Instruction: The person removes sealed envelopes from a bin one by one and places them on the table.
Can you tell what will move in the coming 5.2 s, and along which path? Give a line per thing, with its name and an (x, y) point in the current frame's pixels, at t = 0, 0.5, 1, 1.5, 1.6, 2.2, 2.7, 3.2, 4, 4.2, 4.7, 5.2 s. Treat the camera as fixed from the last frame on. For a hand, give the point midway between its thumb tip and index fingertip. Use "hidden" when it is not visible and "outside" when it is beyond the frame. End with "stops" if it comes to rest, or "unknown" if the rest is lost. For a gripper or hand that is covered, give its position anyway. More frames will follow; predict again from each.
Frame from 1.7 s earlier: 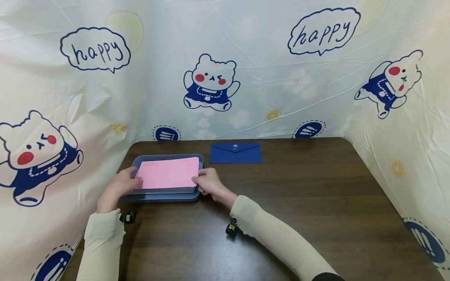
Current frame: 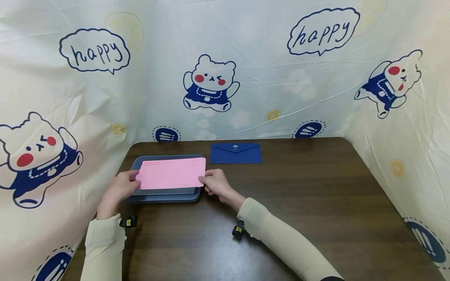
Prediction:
pink envelope: (172, 173) (176, 173) (180, 173) (187, 172) (188, 171) (197, 171) (207, 170) (215, 169) (228, 168) (231, 168) (237, 167) (247, 166)
left hand: (132, 178) (136, 178) (139, 177) (146, 175) (148, 175) (155, 174) (166, 175) (172, 177) (186, 195) (188, 196) stops
right hand: (192, 179) (197, 179) (200, 179) (208, 178) (209, 177) (219, 176) (228, 176) (237, 175) (249, 174) (252, 174) (258, 173) (267, 173)

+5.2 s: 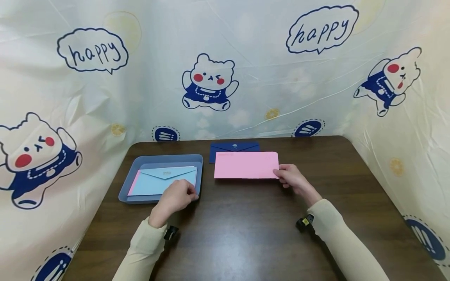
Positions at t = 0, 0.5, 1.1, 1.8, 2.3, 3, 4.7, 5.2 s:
pink envelope: (247, 165) (258, 165) (267, 165) (278, 166) (284, 166) (292, 166) stops
right hand: (267, 172) (278, 171) (286, 172) (298, 174) (304, 174) (311, 175) (315, 166) (287, 176)

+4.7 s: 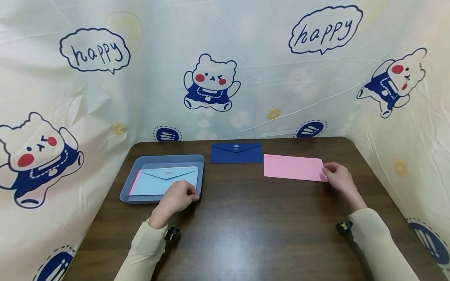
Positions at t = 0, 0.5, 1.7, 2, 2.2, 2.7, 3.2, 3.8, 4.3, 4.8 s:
pink envelope: (294, 168) (294, 168) (294, 161) (293, 158) (293, 156) (291, 153) stops
right hand: (317, 167) (288, 177) (285, 174) (284, 171) (284, 169) (283, 166) stops

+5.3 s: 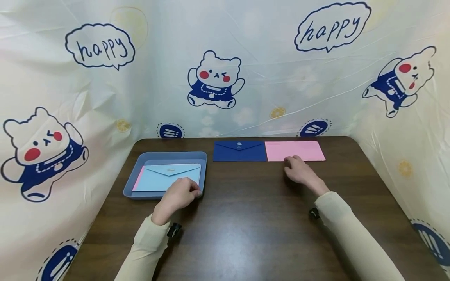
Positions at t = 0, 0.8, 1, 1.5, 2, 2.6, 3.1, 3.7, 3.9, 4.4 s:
left hand: (193, 194) (175, 174) (168, 170) (158, 166) (151, 168) (144, 168) (140, 166) (136, 168) (137, 169) unknown
right hand: (279, 163) (252, 156) (245, 154) (221, 159) (203, 164) (188, 171) (186, 173) stops

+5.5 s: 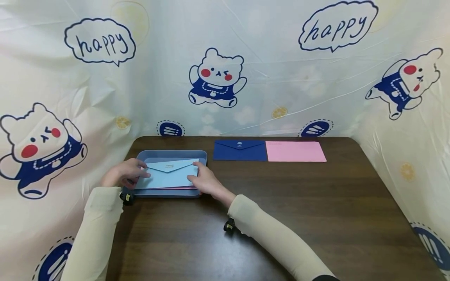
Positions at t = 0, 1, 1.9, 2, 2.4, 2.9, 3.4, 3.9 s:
light blue envelope: (169, 174) (172, 170) (171, 171) (171, 171) (172, 172) (173, 172) (177, 172) (181, 171)
left hand: (140, 172) (138, 172) (134, 173) (134, 173) (134, 172) (135, 174) (139, 169) (161, 170)
right hand: (183, 170) (194, 163) (193, 166) (193, 168) (193, 171) (195, 171) (200, 171) (203, 170)

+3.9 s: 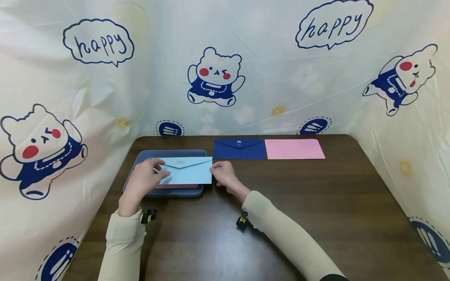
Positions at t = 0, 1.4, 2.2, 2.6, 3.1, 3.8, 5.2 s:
light blue envelope: (181, 170) (188, 168) (199, 168) (204, 169) (209, 170) (216, 171) (232, 171)
left hand: (161, 170) (191, 195) stops
right hand: (203, 169) (211, 165) (221, 166) (226, 167) (232, 169) (240, 170) (256, 171)

